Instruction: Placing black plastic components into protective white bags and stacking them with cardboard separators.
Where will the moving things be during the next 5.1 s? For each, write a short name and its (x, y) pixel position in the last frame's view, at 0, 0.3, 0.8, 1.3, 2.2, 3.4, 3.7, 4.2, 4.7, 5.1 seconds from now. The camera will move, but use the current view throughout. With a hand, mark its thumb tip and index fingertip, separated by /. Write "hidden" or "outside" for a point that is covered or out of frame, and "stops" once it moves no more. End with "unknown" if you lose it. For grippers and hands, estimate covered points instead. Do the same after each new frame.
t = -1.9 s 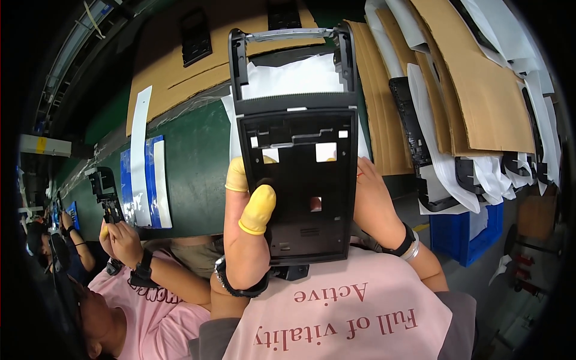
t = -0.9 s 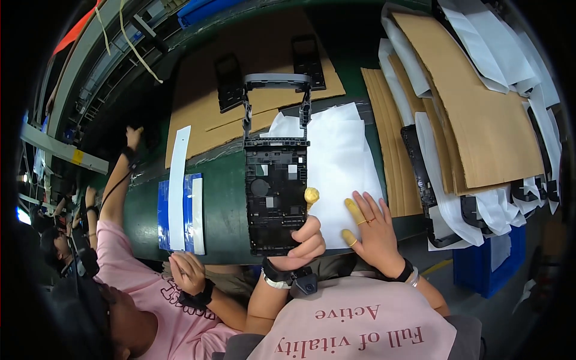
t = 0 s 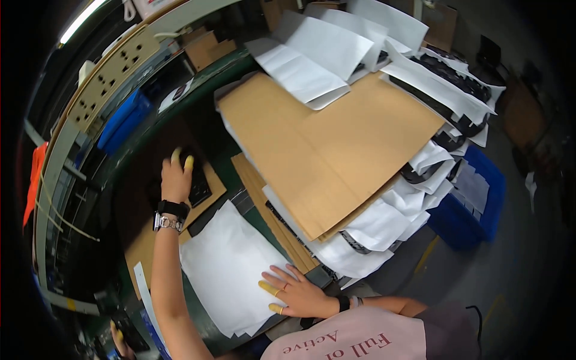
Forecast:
black plastic housing: (162, 187) (161, 192) (160, 199) (159, 207) stops
black plastic housing: hidden hidden hidden (210, 260) (220, 268) (178, 271) (176, 285) (147, 251) (147, 245) (147, 242)
black plastic housing: hidden hidden hidden hidden hidden hidden (325, 52) (325, 52) (325, 52) (302, 92)
white protective bag: (297, 72) (296, 64) (215, 180) (230, 259) (238, 269) stops
white protective bag: hidden hidden hidden hidden hidden hidden (314, 68) (314, 68) (314, 68) (320, 41)
left hand: (189, 159)/(178, 148) (315, 96)/(317, 68) (221, 245)/(219, 228) (253, 310)/(270, 293) (227, 302)/(206, 280) (137, 291)/(160, 276) (180, 310)/(190, 301) (143, 268)/(139, 260) (188, 155)/(188, 135) (337, 82)/(333, 62)
right hand: (273, 307)/(264, 283) (269, 304)/(262, 282) (270, 301)/(262, 279) (275, 300)/(267, 281) (281, 300)/(273, 281) (280, 296)/(266, 277) (282, 294)/(268, 275) (281, 296)/(268, 279) (277, 296)/(268, 278) (269, 300)/(262, 281)

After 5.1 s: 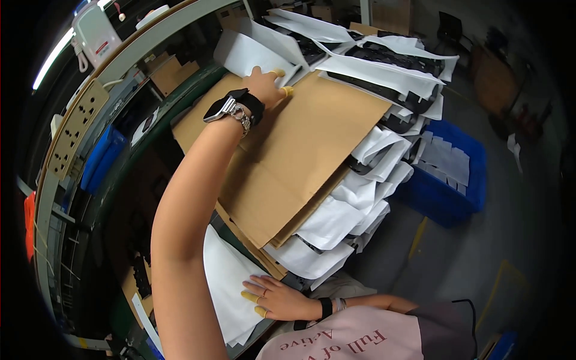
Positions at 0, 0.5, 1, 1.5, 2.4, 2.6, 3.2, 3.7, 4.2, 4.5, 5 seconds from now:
black plastic housing: (248, 107) (213, 212) (212, 297) (223, 293) (183, 332) (178, 323) (171, 294) (149, 219) (140, 218) (146, 230) (146, 230)
white protective bag: (259, 54) (197, 210) (223, 291) stops
left hand: (281, 90)/(275, 71) (214, 282)/(202, 268) (251, 332)/(225, 316) (262, 318)/(220, 298) (183, 359)/(201, 326) (169, 342)/(184, 301) (213, 307)/(177, 289) (173, 223)/(158, 222) (155, 224)/(146, 225) (161, 230)/(149, 228) (265, 111)/(257, 80)

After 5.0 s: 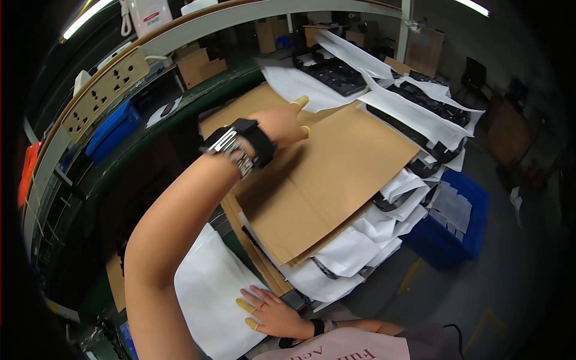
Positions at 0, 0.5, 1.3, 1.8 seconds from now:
black plastic housing: (331, 72) (323, 70) (220, 295) (189, 310)
white protective bag: (311, 87) (296, 76) (207, 303) (202, 311)
left hand: (300, 129)/(297, 96) (335, 100)/(333, 93) (243, 337)/(226, 327) (190, 353)/(201, 317)
right hand: (249, 321)/(242, 301) (246, 323)/(239, 303) (254, 312)/(248, 287) (265, 313)/(247, 301)

